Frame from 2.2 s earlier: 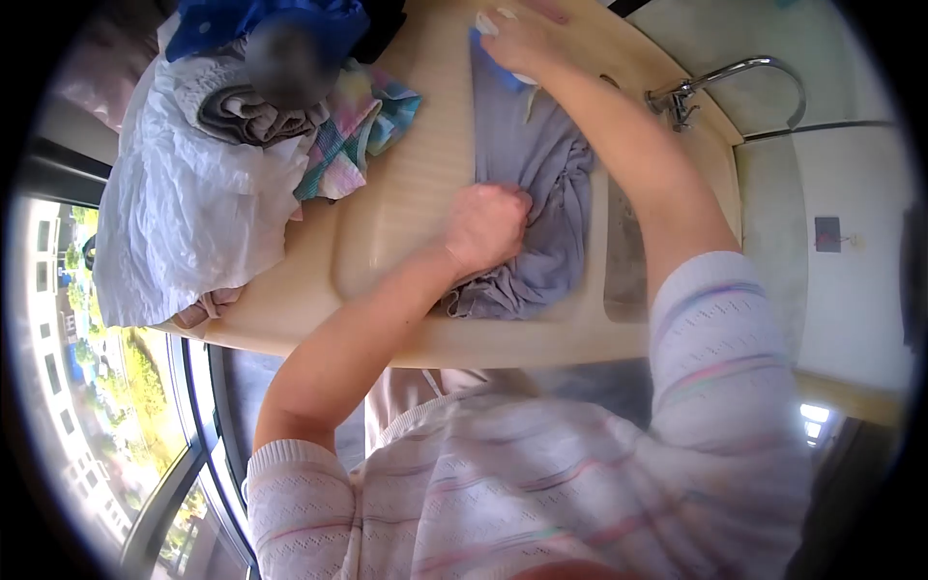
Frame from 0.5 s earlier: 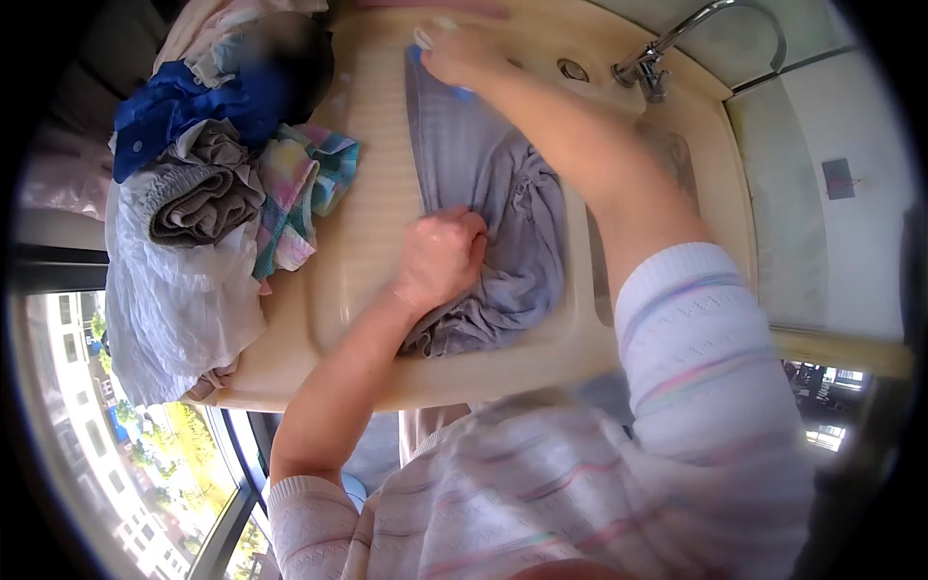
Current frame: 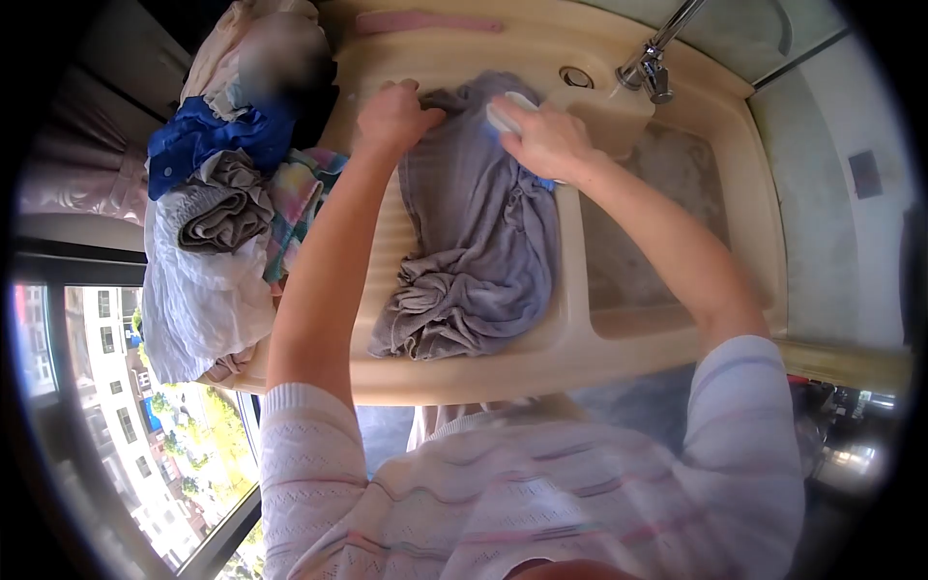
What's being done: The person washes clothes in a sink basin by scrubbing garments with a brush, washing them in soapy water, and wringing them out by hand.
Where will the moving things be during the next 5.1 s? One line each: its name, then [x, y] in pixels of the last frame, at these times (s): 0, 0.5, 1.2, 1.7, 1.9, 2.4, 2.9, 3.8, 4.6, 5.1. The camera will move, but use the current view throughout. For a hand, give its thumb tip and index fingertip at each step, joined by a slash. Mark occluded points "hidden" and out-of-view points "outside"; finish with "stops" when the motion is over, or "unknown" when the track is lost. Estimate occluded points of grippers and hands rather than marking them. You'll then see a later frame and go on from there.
gray garment: [473, 217] [476, 240] [469, 241] [468, 237] [472, 235] [471, 234] [470, 233] [459, 204] [436, 209] [437, 207]
white scrub brush with blue bristles: [525, 139] [536, 120] [487, 98] [493, 77] [486, 148] [486, 135] [466, 90] [543, 255] [479, 93] [483, 87]
left hand: [431, 105]/[410, 98] [446, 172]/[450, 155] [438, 182]/[441, 165] stops
right hand: [508, 137]/[498, 99] [507, 110]/[505, 73] [466, 98]/[460, 69] [465, 78]/[467, 49] [464, 130]/[454, 96] [464, 125]/[457, 96] [447, 91]/[445, 63] [543, 266]/[521, 207] [452, 90]/[454, 57] [457, 82]/[460, 51]

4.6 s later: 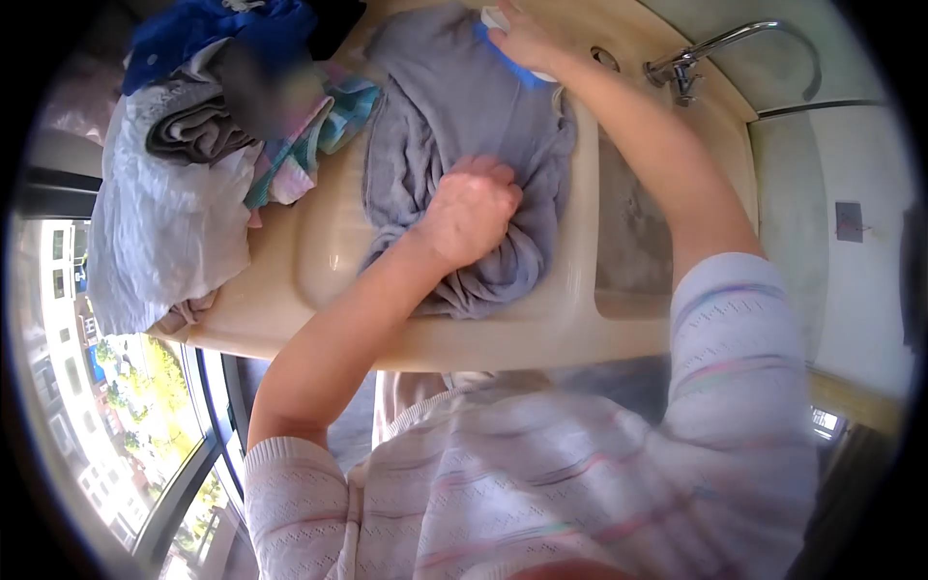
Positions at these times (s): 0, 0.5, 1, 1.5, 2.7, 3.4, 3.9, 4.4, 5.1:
gray garment: [461, 152] [463, 150] [467, 154] [470, 157] [458, 152] [449, 144] [443, 140] [452, 148] [423, 148]
white scrub brush with blue bristles: [515, 48] [522, 42] [521, 53] [584, 43] [520, 138] [529, 31] [539, 33] [598, 37] [519, 52]
left hand: [489, 209]/[499, 208] [485, 214]/[497, 221] [484, 217]/[495, 223] [468, 217]/[485, 218] [500, 236]/[514, 209] [503, 201]/[498, 198] [474, 203]/[468, 202] [515, 210]/[505, 199] [468, 186]/[470, 177]
right hand: [490, 37]/[497, 7] [498, 30]/[507, 2] [497, 41]/[504, 6] [550, 19]/[557, 28] [513, 136]/[499, 79] [502, 20]/outside [512, 13]/outside [572, 20]/[579, 14] [495, 58]/[498, 26]

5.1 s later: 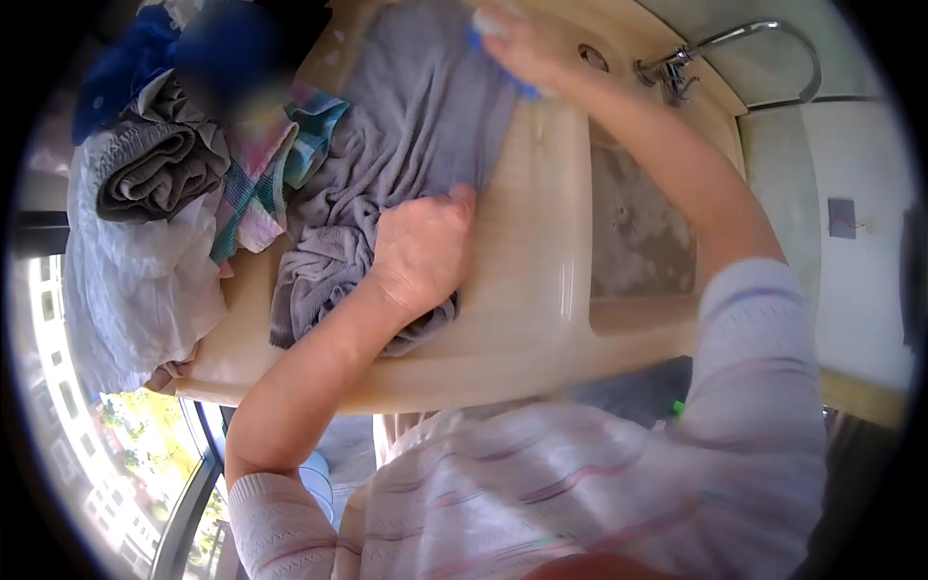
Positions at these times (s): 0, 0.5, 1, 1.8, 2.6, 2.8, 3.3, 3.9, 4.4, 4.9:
gray garment: [402, 174] [396, 171] [399, 170] [428, 169] [434, 179] [406, 169] [397, 176] [406, 176] [413, 177] [416, 183]
white scrub brush with blue bristles: [505, 57] [505, 50] [516, 46] [591, 71] [564, 46] [486, 148] [504, 127] [491, 43] [510, 43] [483, 46]
left hand: [453, 215]/[455, 204] [468, 214]/[459, 210] [471, 214]/[459, 212] [466, 183]/[474, 170] [428, 193]/[426, 148] [461, 211]/[454, 194] [466, 208]/[462, 210] [469, 212]/[466, 214] [471, 212]/[467, 215] [476, 220]/[475, 222]
right hand: [478, 64]/[480, 27] [478, 43]/[485, 14] [488, 33]/[498, 10] [578, 66]/[561, 41] [532, 40]/outside [472, 155]/[451, 103] [479, 86]/[478, 50] [457, 29]/[462, 8] [481, 26]/[489, 3] [456, 32]/[460, 12]

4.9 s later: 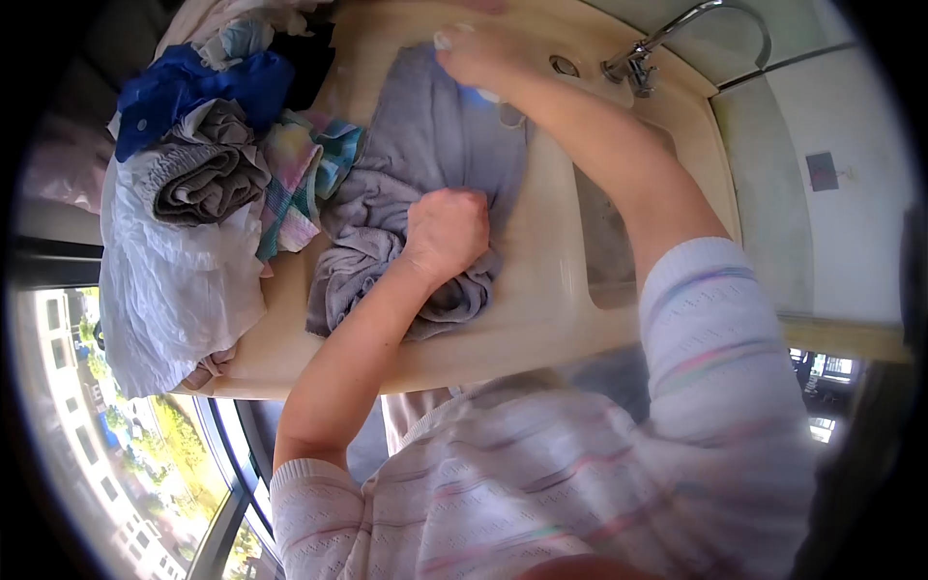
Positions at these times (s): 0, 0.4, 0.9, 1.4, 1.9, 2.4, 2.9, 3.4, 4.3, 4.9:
gray garment: [423, 188] [437, 182] [509, 177] [516, 195] [670, 188] [626, 215] [647, 224] [639, 210] [635, 209] [647, 203]
white scrub brush with blue bristles: [465, 70] [484, 65] [572, 24] [577, 33] stops
left hand: [477, 213]/[476, 216] [474, 220]/[473, 223] [496, 170]/[491, 159] [476, 114]/[453, 86] [643, 125]/[642, 130] [598, 174]/[597, 173] [621, 167]/[623, 168] [606, 164]/[604, 168] [605, 151]/[603, 159] [601, 159]/[601, 161]
right hand: [441, 60]/[442, 43] [459, 51]/[454, 27] [553, 9]/outside [515, 139]/[520, 117] [671, 147]/[661, 131] [633, 191]/[628, 184] [626, 162]/[621, 168] [640, 164]/[638, 168] [633, 160]/[634, 160] [639, 169]/[633, 161]

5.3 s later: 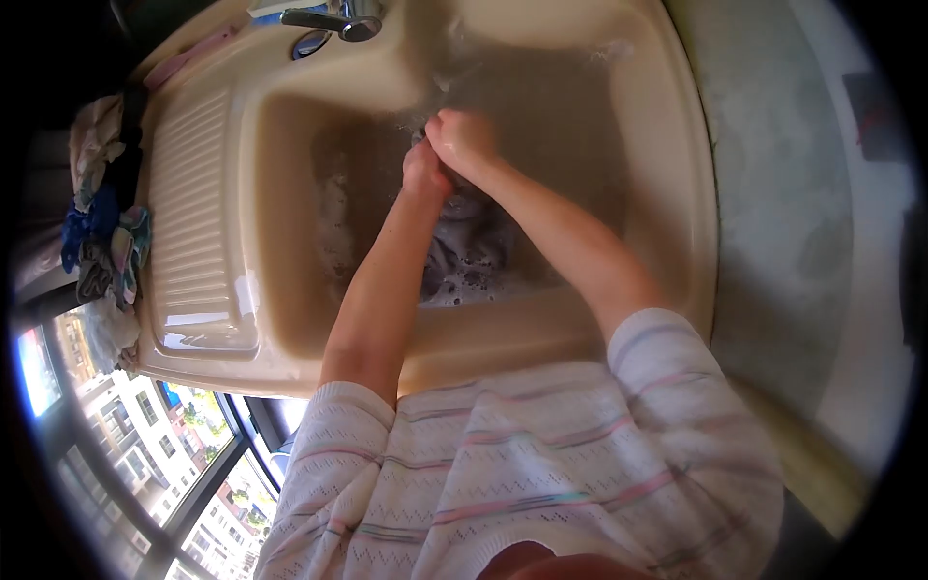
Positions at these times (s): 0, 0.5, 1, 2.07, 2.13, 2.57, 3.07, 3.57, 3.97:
gray garment: [464, 225] [468, 204] [472, 208] [467, 204] [460, 212] [501, 127] [457, 140] [423, 151] [459, 151]
left hand: [427, 128]/[446, 124] [415, 115]/[427, 116] [432, 130]/[454, 122] [418, 130]/[418, 118] [427, 140]/[435, 125] [414, 7]/[408, 14] unknown
right hand: [427, 128]/[437, 133] [492, 146]/[494, 148] [431, 109]/[440, 119] [460, 123]/[474, 122] [425, 145]/[445, 141] outside unknown

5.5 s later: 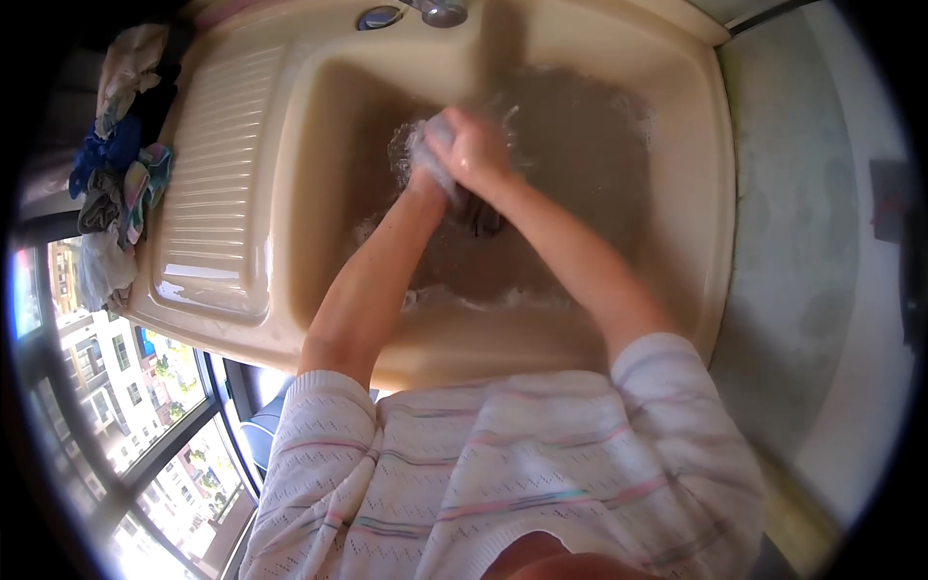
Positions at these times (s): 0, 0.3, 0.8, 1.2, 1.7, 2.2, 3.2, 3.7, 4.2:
gray garment: [450, 171] [498, 158] [474, 159] [497, 148] [514, 147] [489, 219] [537, 134] [521, 177] [535, 128]
left hand: [445, 123]/[469, 127] [419, 124]/[409, 120] [449, 124]/[468, 138] [430, 115]/[420, 117] [436, 140]/[424, 125] [462, 120]/[520, 137] [488, 116]/[545, 110] [525, 224]/[515, 200] [483, 109]/[519, 112]
right hand: [434, 143]/[446, 125] [548, 128]/[563, 123] [488, 179]/[490, 143] [540, 150]/[547, 123] [577, 136]/[571, 117] [511, 283]/[480, 273] [566, 56]/[534, 53] [491, 159]/[487, 141] [562, 92]/[562, 89]

